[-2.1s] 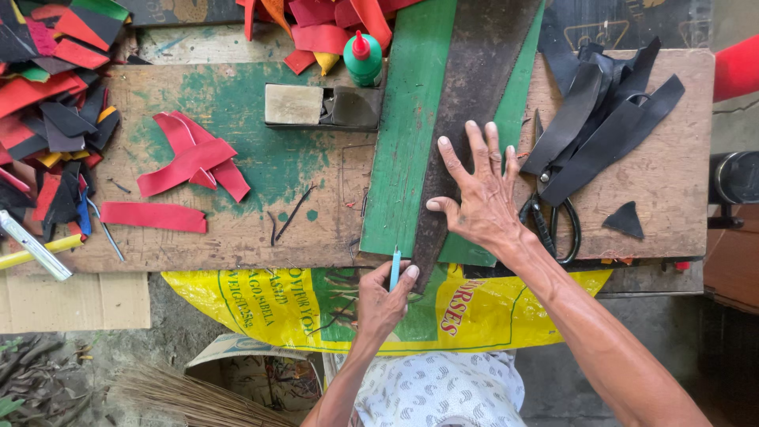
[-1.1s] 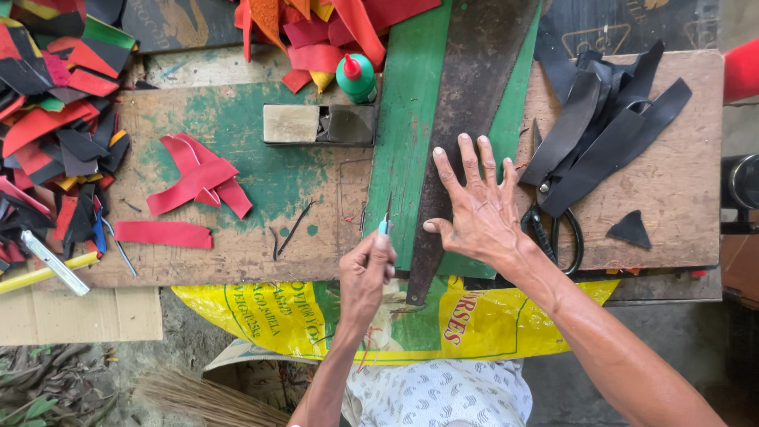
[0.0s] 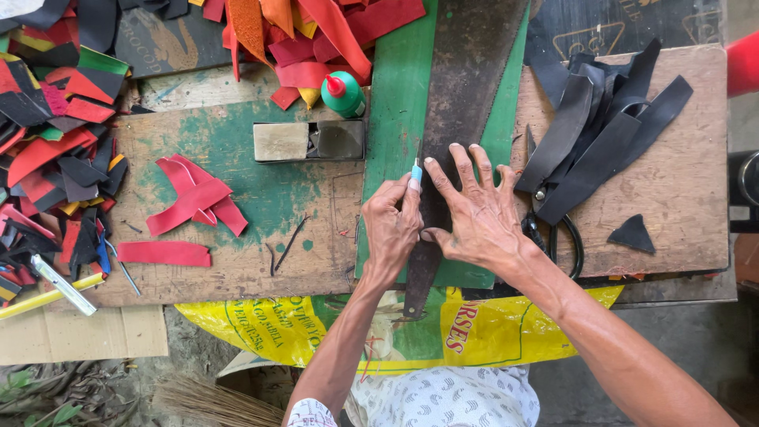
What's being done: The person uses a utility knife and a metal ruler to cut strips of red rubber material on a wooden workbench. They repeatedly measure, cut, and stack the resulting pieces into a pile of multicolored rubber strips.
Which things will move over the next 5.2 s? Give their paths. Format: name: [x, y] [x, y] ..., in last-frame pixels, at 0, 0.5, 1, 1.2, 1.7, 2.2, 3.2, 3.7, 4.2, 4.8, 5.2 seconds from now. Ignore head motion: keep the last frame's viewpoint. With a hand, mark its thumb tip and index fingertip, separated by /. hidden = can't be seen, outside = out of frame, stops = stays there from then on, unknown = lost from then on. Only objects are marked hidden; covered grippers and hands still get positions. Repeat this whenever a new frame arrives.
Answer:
blue utility knife: [416, 176] [415, 177] [412, 203] [411, 219] [405, 284] [390, 278] [413, 178] [410, 215] [404, 288] [412, 179] [412, 178]
left hand: [417, 182]/[418, 171] [414, 183]/[416, 178] [412, 215]/[413, 205] [410, 233]/[413, 227] [405, 304]/[408, 286] [389, 289]/[390, 272] [413, 183]/[414, 180] [409, 225]/[412, 213] [402, 304]/[406, 284] [412, 185]/[412, 172] [412, 182]/[412, 171]

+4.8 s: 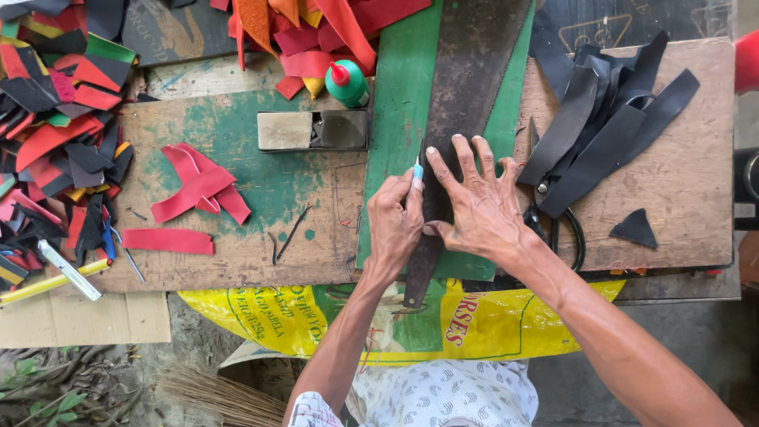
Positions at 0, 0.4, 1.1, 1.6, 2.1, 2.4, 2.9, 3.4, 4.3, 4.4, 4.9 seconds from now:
blue utility knife: [417, 174] [418, 173] [417, 193] [410, 269] [388, 232] [416, 177] [415, 171] [417, 168] [416, 187] [415, 194] [390, 257]
left hand: [417, 180]/[418, 167] [418, 177]/[418, 166] [416, 205]/[419, 198] [406, 284]/[414, 264] [387, 242]/[391, 228] [416, 182]/[416, 172] [416, 178]/[416, 168] [418, 174]/[419, 168] [415, 201]/[420, 190] [416, 211]/[419, 207] [404, 260]/[390, 244]

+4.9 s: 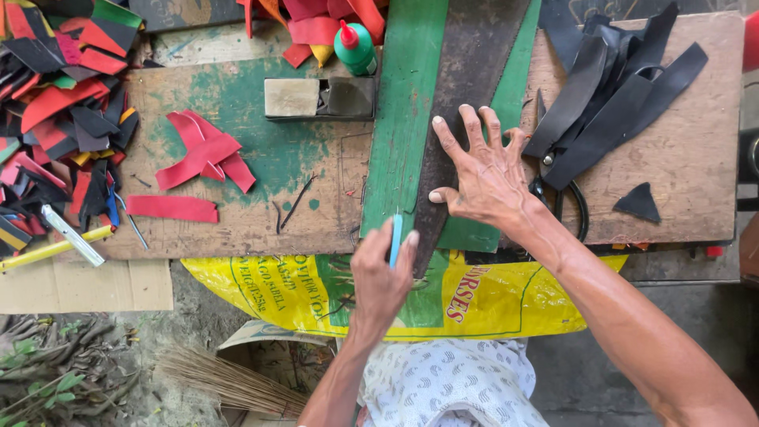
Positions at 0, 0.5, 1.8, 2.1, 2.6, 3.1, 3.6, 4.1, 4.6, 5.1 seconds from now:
blue utility knife: [396, 235] [341, 209] [258, 221] [269, 208] [137, 77] [139, 152] [135, 182] [340, 194] [335, 204] [323, 192]
metal saw blade: [467, 90] [468, 91] [371, 49] [377, 35] [406, 39] [406, 39] [406, 39] [406, 39] [441, 67] [437, 68]
black rubber strip: hidden hidden [436, 155] [486, 154] [538, 106] [522, 138] [522, 138] [522, 138] [580, 108] [565, 130]
red rubber strip: [172, 208] [172, 208] [172, 208] [172, 208] [172, 208] [160, 180] [147, 161] [448, 166] stops
red rubber strip: [198, 161] [198, 161] [198, 161] [198, 161] [175, 126] [269, 209] stops
overlapping red rubber strips: [212, 151] [212, 151] [212, 151] [212, 151] [190, 120] [274, 181] stops
left hand: [410, 238]/[397, 222] [348, 209]/[346, 216] [279, 211]/[275, 215] [281, 202]/[278, 203] [151, 87]/[136, 80] [164, 149]/[155, 155] [153, 165]/[150, 170] [362, 189]/[347, 185] [353, 205]/[329, 189] [346, 201]/[333, 199]
right hand: [436, 203]/[438, 121] [435, 203]/[438, 123] [458, 179]/[481, 136] [517, 162]/[523, 146] [526, 165]/[548, 121] [474, 185]/[481, 142] [461, 203]/[465, 165] [526, 191]/[525, 173] [556, 136]/[578, 96] [456, 199]/[469, 142]

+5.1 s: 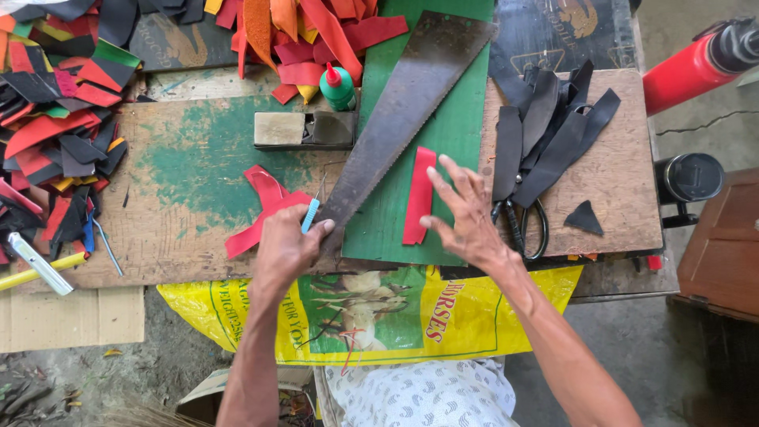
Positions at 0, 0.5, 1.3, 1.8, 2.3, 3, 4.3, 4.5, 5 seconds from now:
blue utility knife: [310, 216] [296, 230] [375, 317] [377, 298] [376, 296] [376, 297] [359, 247] [375, 216] [386, 194]
metal saw blade: [403, 109] [396, 128] [428, 160] [431, 144] [431, 141] [430, 145] [427, 130] [427, 127] [424, 117]
red rubber strip: [419, 196] [410, 202] [394, 191] [394, 191] [394, 191] hidden hidden hidden hidden
left hand: [330, 223]/[318, 223] [327, 233]/[329, 223] [392, 310]/[397, 305] [394, 291]/[396, 281] [394, 286]/[397, 288] [394, 288]/[394, 293] [368, 251]/[366, 242] [379, 220]/[381, 206] [388, 200]/[390, 191]
right hand: [424, 220]/[431, 171] [413, 241]/[418, 175] [418, 209]/[424, 171] [420, 193]/[419, 160] [416, 191]/[419, 158] [410, 207]/[414, 164] [405, 237]/[405, 171] [405, 234]/[405, 169] [408, 230]/[402, 165]

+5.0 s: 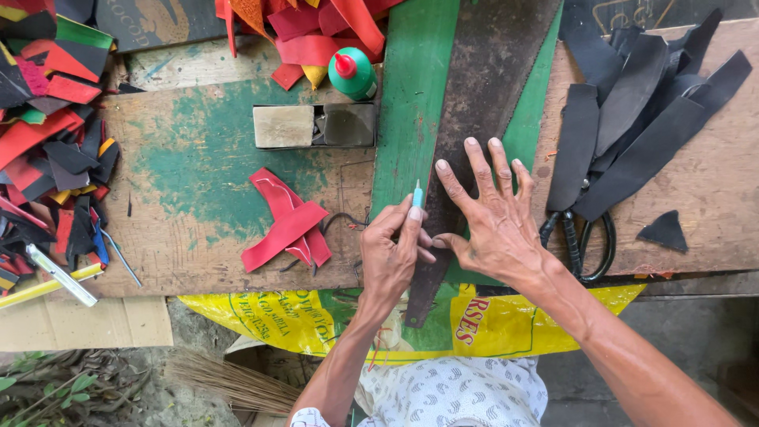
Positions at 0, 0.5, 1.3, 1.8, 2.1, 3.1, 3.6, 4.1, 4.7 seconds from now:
blue utility knife: [416, 199] [426, 190] [418, 235] [417, 246] [410, 293] [397, 233] [397, 296] [256, 273] [376, 294]
metal saw blade: [478, 122] [473, 124] [472, 125] [474, 128] [472, 127] [478, 121] [476, 124] [431, 133] [488, 119]
red rubber strip: hidden hidden hidden hidden hidden hidden hidden [444, 193] [505, 188]
left hand: [418, 211]/[421, 193] [427, 202]/[432, 188] [416, 246]/[420, 230] [414, 265]/[415, 245] [408, 308]/[408, 288] [406, 229]/[394, 211] [417, 301]/[399, 296] [295, 271]/[277, 261] [398, 296]/[388, 290]
right hand: [441, 244]/[439, 166] [445, 242]/[439, 166] [439, 242]/[438, 162] [437, 239]/[439, 158] [436, 239]/[442, 157] [438, 235]/[442, 154] [432, 238]/[457, 161] [438, 183]/[483, 119] [517, 178]/[530, 90]

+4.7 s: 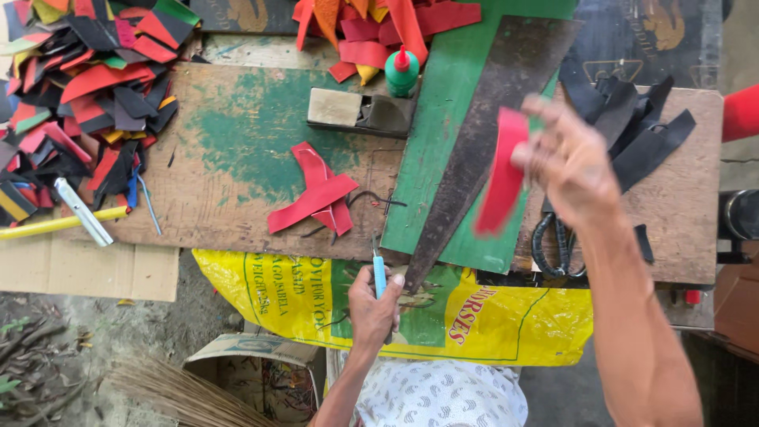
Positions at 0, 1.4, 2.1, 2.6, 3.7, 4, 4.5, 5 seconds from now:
blue utility knife: [379, 275] [330, 231] [331, 228] [394, 270] [403, 283] [406, 282] stops
metal saw blade: [489, 130] [465, 120] [464, 115] [486, 130] stops
red rubber strip: [503, 172] [387, 48] stops
red rubber strip: [312, 203] [480, 190] [473, 195] [463, 220] [449, 185] [449, 185] [449, 185] hidden
left hand: [400, 277]/[390, 274] [351, 245]/[354, 240] [349, 242]/[355, 237] [410, 282]/[416, 279] [423, 284]/[423, 279] [426, 281]/[426, 273] stops
right hand: [515, 152]/[524, 98] [459, 265]/[465, 236] [465, 251]/[474, 210] [454, 239]/[464, 207] [479, 205]/[488, 178] [455, 193]/[463, 155] [457, 186]/[465, 150] unknown

